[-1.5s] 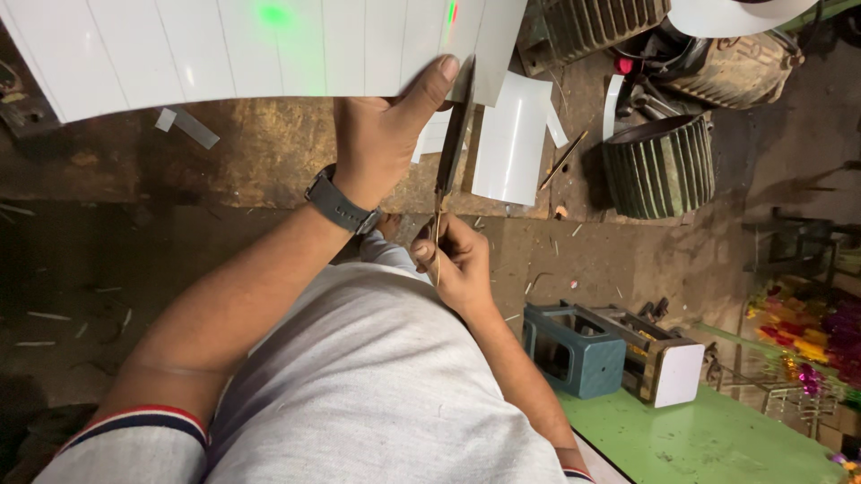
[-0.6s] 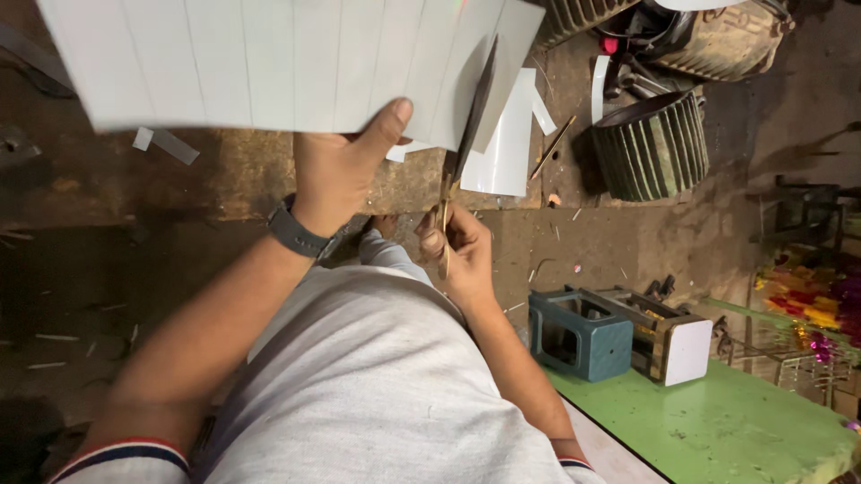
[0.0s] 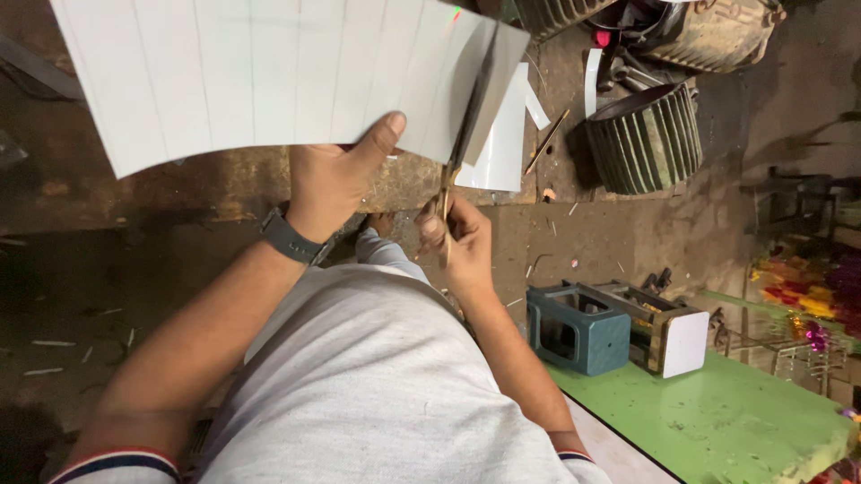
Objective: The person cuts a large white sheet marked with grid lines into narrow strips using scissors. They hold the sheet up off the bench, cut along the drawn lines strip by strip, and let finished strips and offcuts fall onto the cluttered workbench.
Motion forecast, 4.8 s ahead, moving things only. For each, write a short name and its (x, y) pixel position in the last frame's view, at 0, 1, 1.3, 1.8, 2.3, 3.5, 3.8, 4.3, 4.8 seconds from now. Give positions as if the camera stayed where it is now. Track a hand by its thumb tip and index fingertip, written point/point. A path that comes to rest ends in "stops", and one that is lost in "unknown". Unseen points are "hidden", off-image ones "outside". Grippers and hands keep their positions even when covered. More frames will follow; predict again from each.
large brass-handled scissors: (456, 156) (426, 174) (426, 174) (441, 156) (460, 157) (435, 175) (424, 173) (426, 171) (442, 158)
white lined sheet: (296, 70) (305, 47) (280, 51) (313, 60) (329, 75) (290, 34) (325, 39) (325, 38) (353, 50)
left hand: (398, 119)/(391, 110) (410, 66)/(402, 66) (407, 69)/(404, 64) (424, 97)/(414, 87) (437, 125)/(431, 114) (390, 66)/(383, 59) (409, 62)/(399, 68) (406, 59)/(404, 57) (424, 97)/(415, 90)
right hand: (425, 219)/(426, 220) (407, 248)/(403, 237) (404, 244)/(409, 242) (416, 231)/(415, 228) (430, 217)/(426, 214) (436, 242)/(406, 227) (411, 249)/(401, 232) (399, 232)/(410, 240) (410, 225)/(418, 231)

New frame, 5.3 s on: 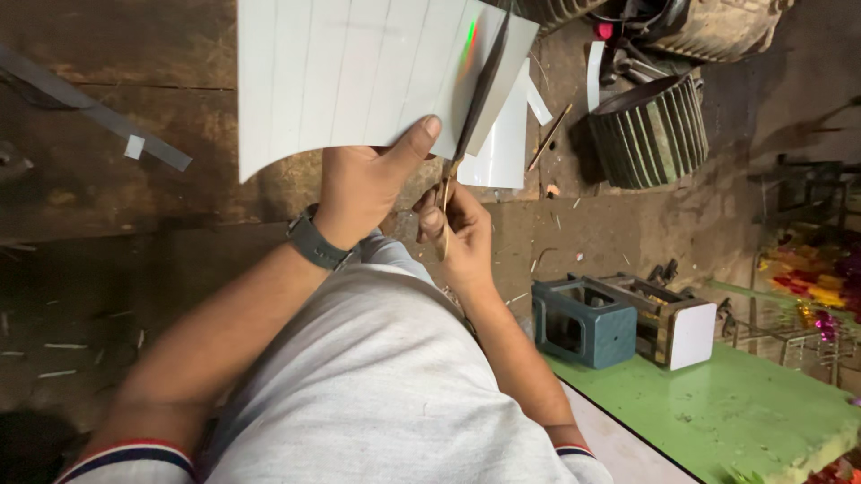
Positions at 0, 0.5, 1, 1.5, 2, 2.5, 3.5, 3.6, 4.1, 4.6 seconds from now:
large brass-handled scissors: (457, 153) (462, 149) (447, 162) (422, 171) (427, 169) (438, 155) (461, 139) (456, 140) (421, 171) (423, 170)
white lined sheet: (370, 70) (371, 64) (332, 50) (341, 40) (345, 42) (364, 51) (377, 69) (368, 67) (357, 32) (356, 40)
left hand: (432, 126)/(425, 120) (397, 109)/(396, 104) (382, 83)/(376, 76) (393, 64)/(388, 60) (399, 74)/(395, 63) (413, 98)/(405, 84) (398, 104)/(382, 90) (394, 95)/(377, 87) (392, 47)/(381, 38) (394, 49)/(391, 42)
right hand: (427, 213)/(425, 210) (427, 204)/(432, 215) (436, 220)/(417, 215) (405, 240)/(403, 231) (410, 233)/(408, 229) (414, 221)/(415, 223) (431, 192)/(431, 204) (428, 196)/(426, 207) (409, 247)/(400, 231) (401, 235)/(408, 236)

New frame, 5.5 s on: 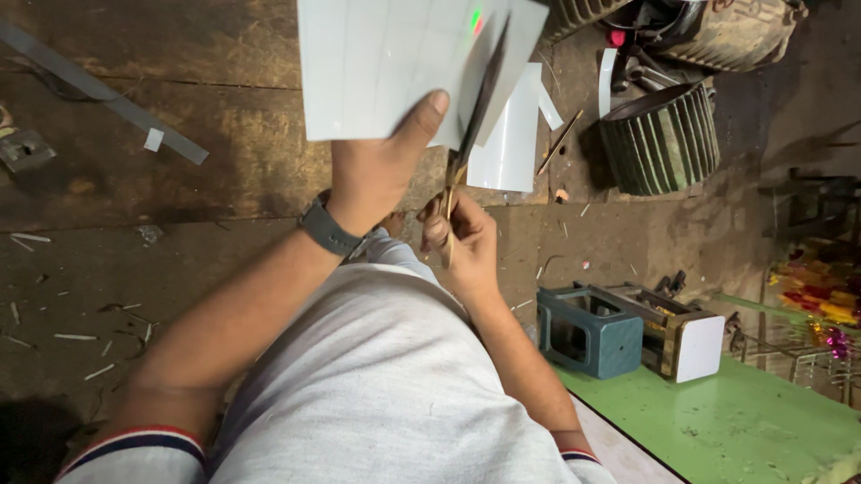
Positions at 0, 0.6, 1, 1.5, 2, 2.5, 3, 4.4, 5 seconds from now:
large brass-handled scissors: (461, 156) (467, 148) (478, 165) (474, 180) (500, 174) (500, 167) (512, 159) (490, 184) (507, 176)
white lined sheet: (404, 65) (411, 73) (394, 46) (453, 71) (487, 87) (485, 90) (491, 104) (500, 81) (519, 98)
left hand: (442, 99)/(428, 86) (410, 113)/(401, 100) (417, 70)/(402, 56) (482, 85)/(464, 80) (508, 116)/(487, 104) (512, 121)/(490, 110) (499, 130)/(479, 131) (511, 100)/(483, 94) (526, 128)/(505, 117)
right hand: (432, 222)/(431, 221) (441, 202)/(433, 207) (481, 229)/(451, 212) (475, 256)/(458, 239) (497, 245)/(482, 234) (486, 234)/(483, 234) (491, 222)/(489, 224) (495, 266)/(477, 248) (497, 246)/(493, 239)

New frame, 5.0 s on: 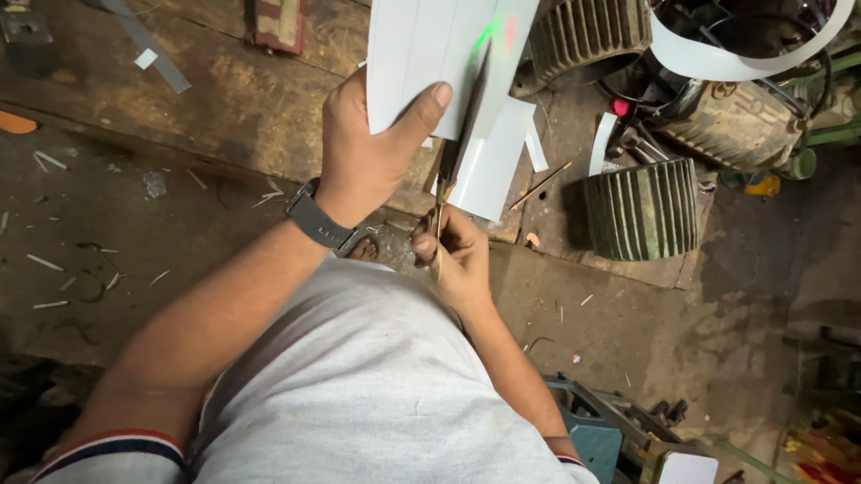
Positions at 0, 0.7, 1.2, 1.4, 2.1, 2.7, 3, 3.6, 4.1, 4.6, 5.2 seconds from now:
large brass-handled scissors: (449, 172) (452, 163) (441, 134) (432, 156) (408, 164) (412, 163) (418, 168) (428, 158) (422, 151) (397, 167) (399, 163)
white lined sheet: (441, 59) (436, 76) (405, 57) (392, 16) (396, 6) (411, 16) (417, 36) (423, 64) (390, 26) (408, 12) (408, 12)
left hand: (442, 89)/(431, 82) (424, 102)/(419, 92) (393, 74)/(388, 71) (381, 34)/(374, 31) (390, 16)/outside outside (364, 8)/(354, 9) (378, 40)/(371, 56) outside outside outside
right hand: (418, 238)/(426, 239) (416, 224)/(420, 231) (411, 183)/(412, 200) (416, 225)/(401, 219) (382, 241)/(389, 239) (389, 236)/(393, 232) (385, 230)/(394, 236) (391, 214)/(404, 226) (405, 203)/(397, 211) (378, 246)/(380, 238) (376, 242)/(385, 242)

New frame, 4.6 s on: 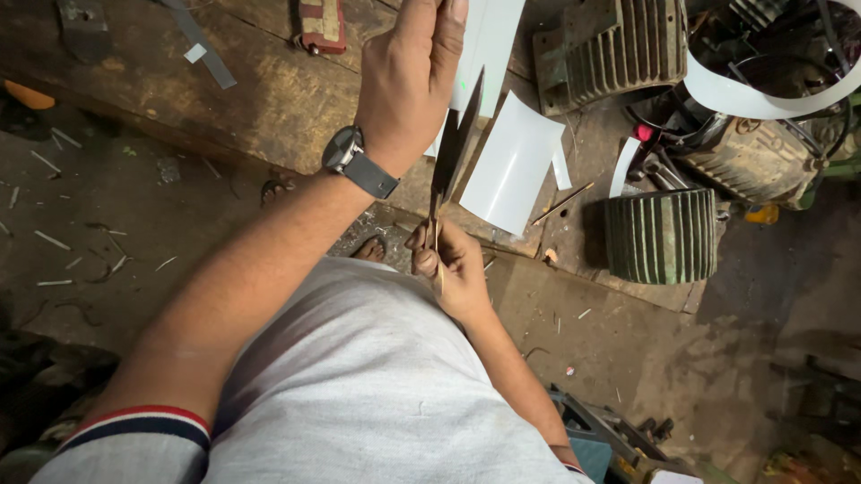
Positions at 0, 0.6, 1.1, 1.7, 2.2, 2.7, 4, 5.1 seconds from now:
large brass-handled scissors: (443, 181) (443, 178) (460, 177) (479, 159) (505, 154) (519, 132) (451, 190) (449, 184)
white lined sheet: (484, 43) (481, 42) (498, 70) (498, 91) (456, 92) (469, 120) (485, 28) (479, 35)
left hand: (459, 9)/outside (454, 14)/outside (476, 56)/(463, 62) (483, 80)/(467, 90) (435, 96)/(433, 55) (479, 120)/(476, 87) outside outside
right hand: (421, 257)/(417, 248) (417, 253)/(421, 252) (427, 236)/(433, 239) (446, 205)/(442, 214) (476, 195)/(465, 208) (465, 172)/(472, 170) (434, 270)/(427, 251) (418, 254)/(428, 257)

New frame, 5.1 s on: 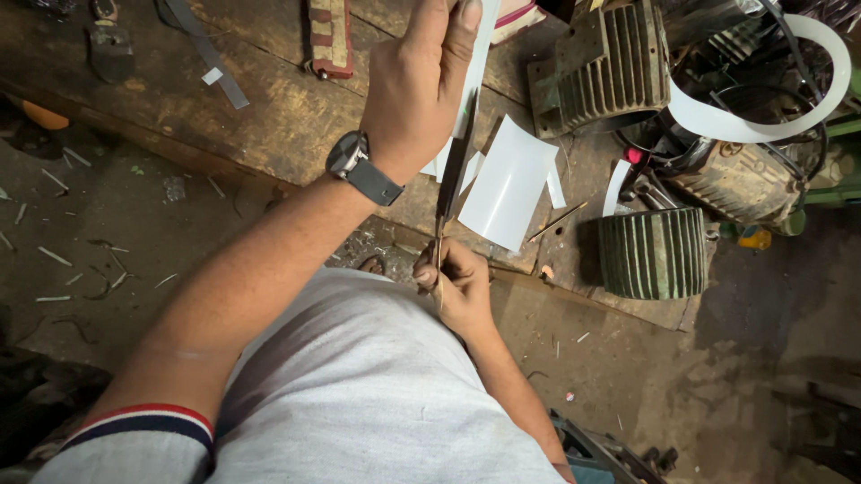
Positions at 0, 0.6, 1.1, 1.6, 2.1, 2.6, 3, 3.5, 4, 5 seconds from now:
large brass-handled scissors: (448, 202) (459, 195) (482, 207) (492, 248) (485, 287) (488, 276) (508, 183) (475, 106) (477, 95) (401, 152)
white lined sheet: (476, 65) (487, 96) (504, 145) (447, 136) hidden hidden hidden hidden hidden hidden
white lined sheet: (464, 55) (464, 55) (464, 55) (464, 55) outside outside outside outside outside hidden
left hand: (469, 17)/outside (485, 72)/(471, 75) (505, 124)/(488, 131) (472, 139)/(453, 129) unknown
right hand: (417, 268)/(427, 272) (423, 257)/(429, 261) (445, 259)/(446, 265) (463, 281)/(465, 302) (450, 313)/(447, 330) (452, 299)/(451, 323) (465, 207)/(466, 200) (441, 156)/(426, 161) (415, 129)/(419, 130) (346, 211)/(364, 220)

